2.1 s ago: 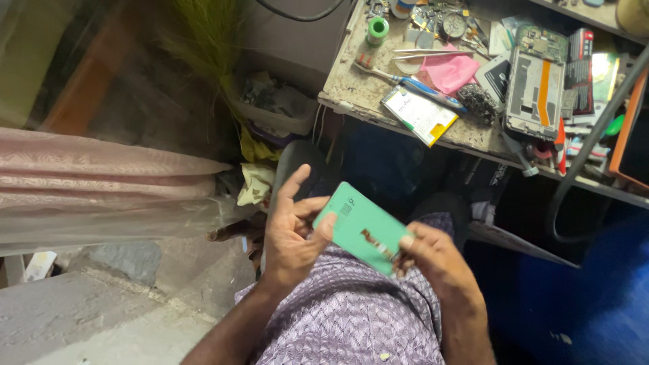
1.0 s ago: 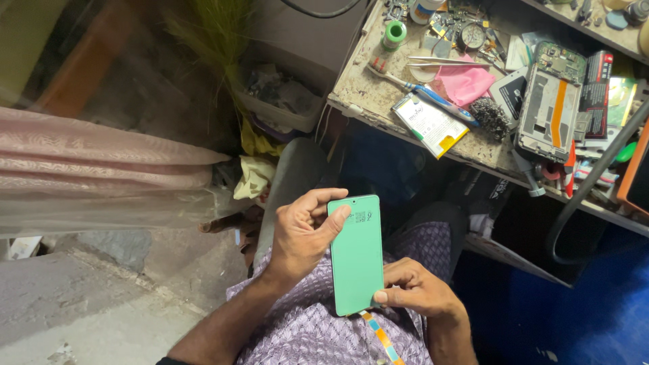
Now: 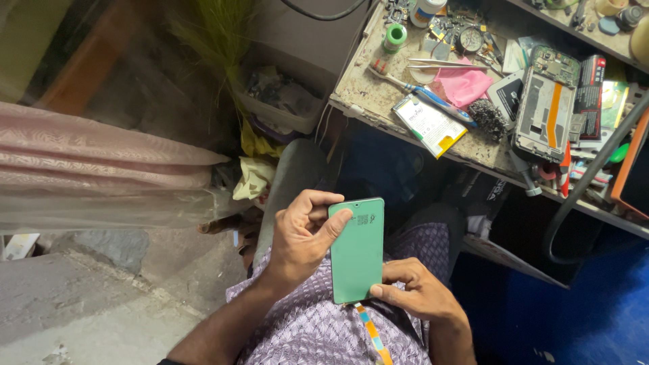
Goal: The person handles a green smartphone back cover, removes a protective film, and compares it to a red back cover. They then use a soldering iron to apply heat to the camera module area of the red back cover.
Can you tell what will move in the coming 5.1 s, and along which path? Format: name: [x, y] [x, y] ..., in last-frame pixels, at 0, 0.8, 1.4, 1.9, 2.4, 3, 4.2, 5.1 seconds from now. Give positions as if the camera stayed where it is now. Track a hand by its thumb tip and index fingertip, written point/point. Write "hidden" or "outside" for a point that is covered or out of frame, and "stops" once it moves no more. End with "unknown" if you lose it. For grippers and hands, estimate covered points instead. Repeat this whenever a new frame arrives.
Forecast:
green phone screen panel with flex cable: [357, 250] [357, 255] [361, 237] [433, 208] [436, 202] [437, 238] [413, 222] [420, 225]
left hand: [346, 214]/[342, 201] [341, 205]/[336, 197] [346, 192]/[344, 182] [395, 257]/[378, 170] [418, 241]/[416, 215] [412, 257]/[417, 246] [382, 199]/[379, 181] [379, 204]/[382, 193]
right hand: [373, 292]/[364, 289] [385, 299]/[374, 301] [385, 279]/[374, 282] [437, 247]/[419, 237] [435, 249]/[422, 236] [455, 236]/[454, 223] [438, 241]/[426, 228] [440, 243]/[430, 231]

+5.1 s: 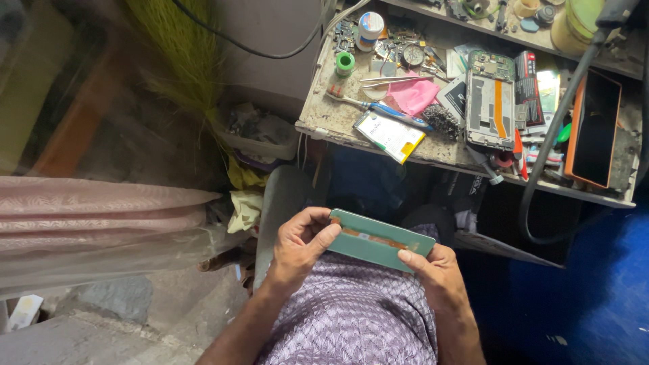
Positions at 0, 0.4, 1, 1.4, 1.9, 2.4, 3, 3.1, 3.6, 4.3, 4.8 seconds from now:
green phone screen panel with flex cable: [380, 241] [377, 252] [376, 252] [371, 254] [378, 247] [359, 226] outside outside outside outside outside
left hand: [335, 228]/[337, 217] [329, 228]/[333, 230] [297, 207]/[312, 208] [323, 234]/[320, 234] [310, 226]/[320, 219] [311, 212]/[324, 210] [298, 217]/[297, 212] [298, 219]/[296, 213] [296, 200]/[292, 197] [301, 207]/[299, 204] [296, 215]/[293, 207]
right hand: [404, 254]/[395, 244] [404, 265]/[399, 257] [400, 270]/[398, 264] [396, 270]/[394, 265] [411, 252]/[403, 248] [404, 239]/[394, 228] outside outside outside outside [460, 100]/[450, 99]

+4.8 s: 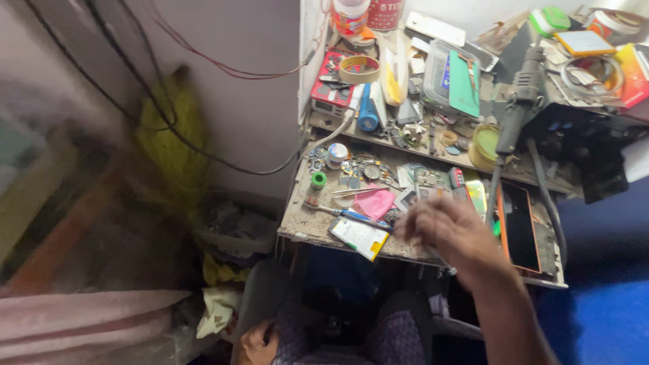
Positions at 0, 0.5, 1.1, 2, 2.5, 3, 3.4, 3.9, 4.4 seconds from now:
open phone chassis with orange ribbon cable: [433, 188] [433, 188] [433, 188] [459, 202] [407, 266] [361, 308] [355, 323] [273, 361] outside
left hand: [277, 323]/[273, 314] [289, 310]/[282, 277] [294, 318]/[292, 310] [292, 311]/[296, 296] [333, 323]/[335, 301] [318, 328]/[321, 310] [312, 336]/[304, 288] [275, 354]/[282, 328] [265, 353]/[273, 339]
right hand: [421, 222]/[413, 220] [396, 357]/[423, 333] [395, 355]/[391, 340] [496, 247]/[500, 238] [462, 315]/[460, 304] [416, 343]/[407, 323] outside/[408, 354] outside [369, 326]/[372, 313]

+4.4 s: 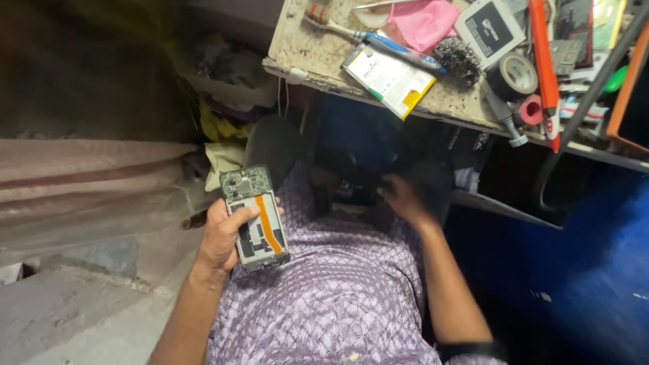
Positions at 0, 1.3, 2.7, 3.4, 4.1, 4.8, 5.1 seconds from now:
open phone chassis with orange ribbon cable: [255, 218] [265, 214] [272, 190] [272, 185] [265, 195] [263, 205] [256, 219]
left hand: [254, 209]/[264, 195] [264, 202]/[271, 194] [269, 191]/[274, 183] [269, 189]/[274, 181] [265, 195]/[275, 189] [263, 199]/[271, 193] [258, 203]/[268, 195]
right hand: [377, 188]/[382, 176] [436, 105]/[446, 95] [410, 91]/[416, 91] [409, 95]/[415, 94] [425, 98]/[432, 98] [428, 100]/[435, 100] [422, 142]/[420, 138]

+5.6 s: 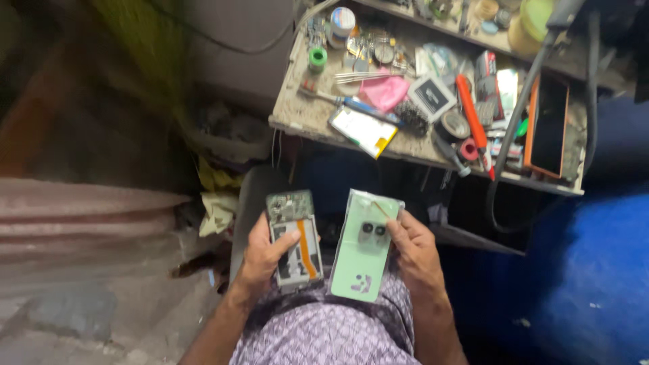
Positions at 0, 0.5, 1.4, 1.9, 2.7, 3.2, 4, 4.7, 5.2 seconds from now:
open phone chassis with orange ribbon cable: [294, 240] [298, 245] [304, 248] [253, 229] stops
mint green phone back cover: [364, 246] [357, 252] [347, 245] [338, 243] [344, 226] [316, 227] [275, 220] [285, 210] [312, 211]
clear plastic sleeve: [365, 244] [358, 250] [348, 243] [339, 241] [350, 222] [324, 226] [280, 218] [289, 207] [319, 210]
left hand: [296, 233]/[296, 213] [301, 237]/[278, 192] [322, 248]/[327, 237] [323, 244]/[326, 244] [314, 238]/[319, 240] [279, 216]/[289, 219] [234, 211]/[247, 213] [240, 210]/[257, 211] [254, 214]/[270, 211]
right hand: [391, 223]/[379, 212] [382, 234]/[374, 210] [374, 230]/[365, 216] [359, 230]/[370, 197] [407, 198]/[393, 207] [380, 225]/[377, 214] [388, 146]/[393, 117] [338, 226]/[351, 181] [370, 210]/[366, 185]

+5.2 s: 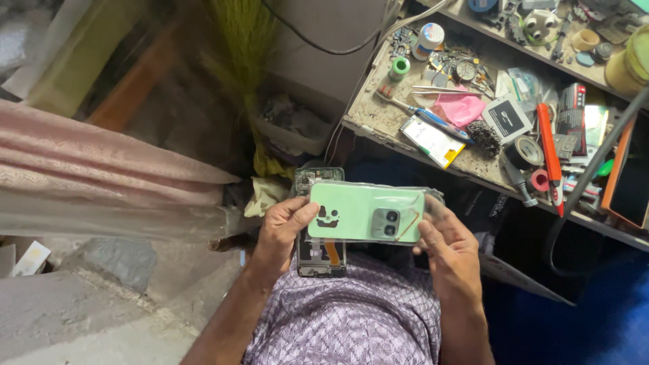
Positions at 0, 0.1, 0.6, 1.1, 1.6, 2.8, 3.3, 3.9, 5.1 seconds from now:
open phone chassis with orange ribbon cable: [320, 223] [320, 223] [321, 219] [463, 140] [543, 117] [557, 120] stops
mint green phone back cover: [366, 213] [366, 216] [386, 212] [602, 241] [597, 241] [416, 207] [415, 206] [432, 208] [590, 99]
clear plastic sleeve: [373, 213] [373, 217] [391, 214] [604, 247] [600, 250] [429, 212] [426, 210] [416, 201] [478, 62]
left hand: [312, 205]/[327, 205] [312, 206]/[328, 207] [301, 194]/[325, 205] [460, 128]/[457, 48] [536, 108]/[527, 63] [373, 177]/[385, 163] [366, 160]/[373, 155] [348, 145]/[356, 147] [429, 11]/[432, 20]
right hand: [424, 224]/[422, 198] [422, 230]/[420, 204] [441, 242]/[429, 224] [623, 308]/[623, 295] [622, 305]/[618, 285] [475, 244]/[464, 230] [469, 245]/[460, 239] [501, 234]/[483, 230] outside/[648, 115]

